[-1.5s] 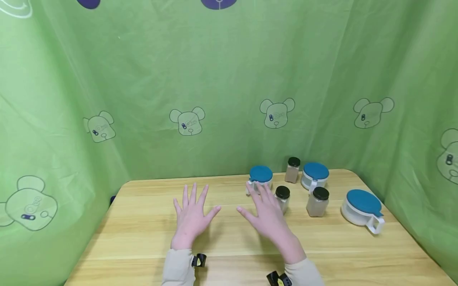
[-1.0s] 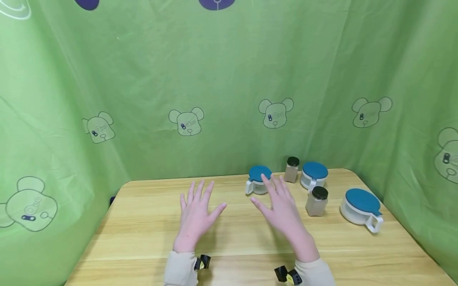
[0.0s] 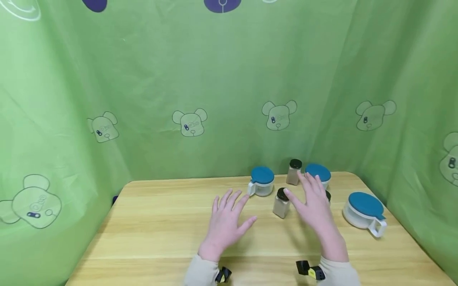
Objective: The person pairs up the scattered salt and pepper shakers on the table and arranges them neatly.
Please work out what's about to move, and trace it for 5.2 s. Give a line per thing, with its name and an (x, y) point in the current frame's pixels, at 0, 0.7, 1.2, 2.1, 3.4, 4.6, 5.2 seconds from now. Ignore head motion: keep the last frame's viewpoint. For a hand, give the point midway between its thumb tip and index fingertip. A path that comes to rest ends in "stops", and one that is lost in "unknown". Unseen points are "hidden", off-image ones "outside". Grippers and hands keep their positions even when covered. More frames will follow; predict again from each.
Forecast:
left hand: (263, 203) (279, 215) (293, 225) (320, 222) (340, 202) (333, 195) (332, 198)
right hand: (302, 179) (325, 183) (344, 187) (371, 189) (379, 200) (378, 202) unknown

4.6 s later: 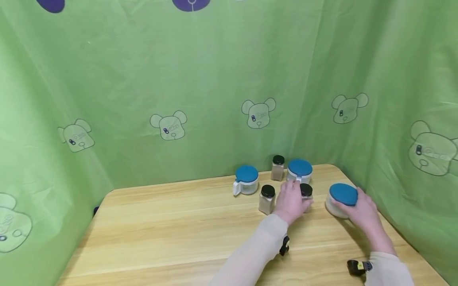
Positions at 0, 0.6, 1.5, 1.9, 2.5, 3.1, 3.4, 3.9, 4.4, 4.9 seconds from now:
spice jar with black lid: (304, 199) (305, 199) (308, 201) (308, 202) (307, 206) (304, 210) (301, 211) (293, 214) (284, 216) (274, 216)
seasoning pot with blue lid: (342, 201) (342, 201) (343, 201) (343, 201) (343, 199) (342, 198) (341, 199) (338, 198) (330, 198) (322, 199)
left hand: (315, 189) (314, 192) (318, 197) (317, 198) (317, 204) (316, 207) (314, 209) (306, 211) (297, 213) (287, 212)

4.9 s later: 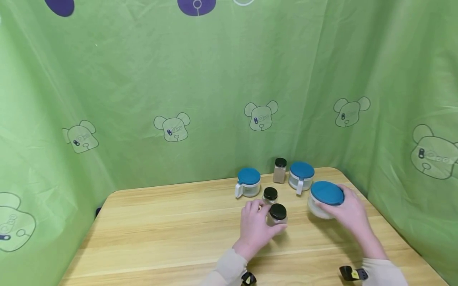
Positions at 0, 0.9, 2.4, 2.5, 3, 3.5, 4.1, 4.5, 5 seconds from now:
spice jar with black lid: (277, 218) (259, 220) (225, 220) (222, 220) (212, 221) (203, 222) (190, 219) (183, 218) (172, 218)
seasoning pot with blue lid: (326, 200) (315, 201) (286, 211) (284, 211) (269, 217) (255, 219) (238, 217) (226, 218) (212, 217)
left hand: (290, 214) (272, 217) (239, 217) (237, 217) (225, 218) (215, 218) (201, 213) (193, 212) (182, 212)
right hand: (337, 192) (326, 193) (297, 201) (294, 202) (279, 209) (264, 210) (248, 208) (237, 209) (224, 208)

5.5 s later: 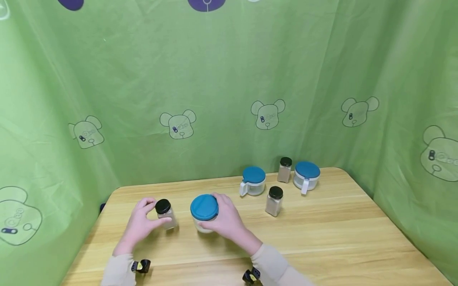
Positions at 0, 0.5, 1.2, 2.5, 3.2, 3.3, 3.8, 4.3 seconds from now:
spice jar with black lid: (166, 214) (158, 216) (151, 218) (146, 219) stops
seasoning pot with blue lid: (205, 214) (194, 214) (181, 211) (172, 215) stops
left hand: (176, 209) (167, 209) (160, 211) (158, 212) (157, 214) stops
right hand: (217, 206) (206, 207) (193, 204) (184, 208) stops

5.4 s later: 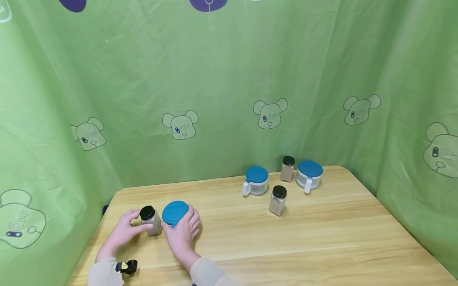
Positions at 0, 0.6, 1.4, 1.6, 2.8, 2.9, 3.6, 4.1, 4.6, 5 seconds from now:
left hand: (162, 214) (149, 203) (154, 202) (161, 202) (203, 213) (205, 214) (226, 219) (243, 214) (258, 203) (269, 195)
right hand: (189, 211) (193, 201) (206, 200) (212, 201) (259, 200) (263, 200) (287, 193) (300, 185) (310, 178) (317, 171)

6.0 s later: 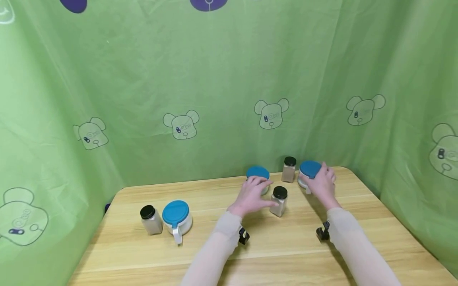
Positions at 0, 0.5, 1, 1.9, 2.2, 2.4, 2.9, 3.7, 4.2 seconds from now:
spice jar with black lid: (278, 201) (278, 201) (279, 201) (279, 202) (280, 203) (279, 203) (276, 202) (267, 201) (258, 201)
seasoning pot with blue lid: (310, 175) (310, 175) (310, 175) (310, 175) (310, 175) (311, 175) (312, 175) (311, 179) (306, 183)
left hand: (286, 191) (289, 194) (291, 196) (291, 199) (291, 200) (291, 201) (288, 199) (278, 196) (270, 196)

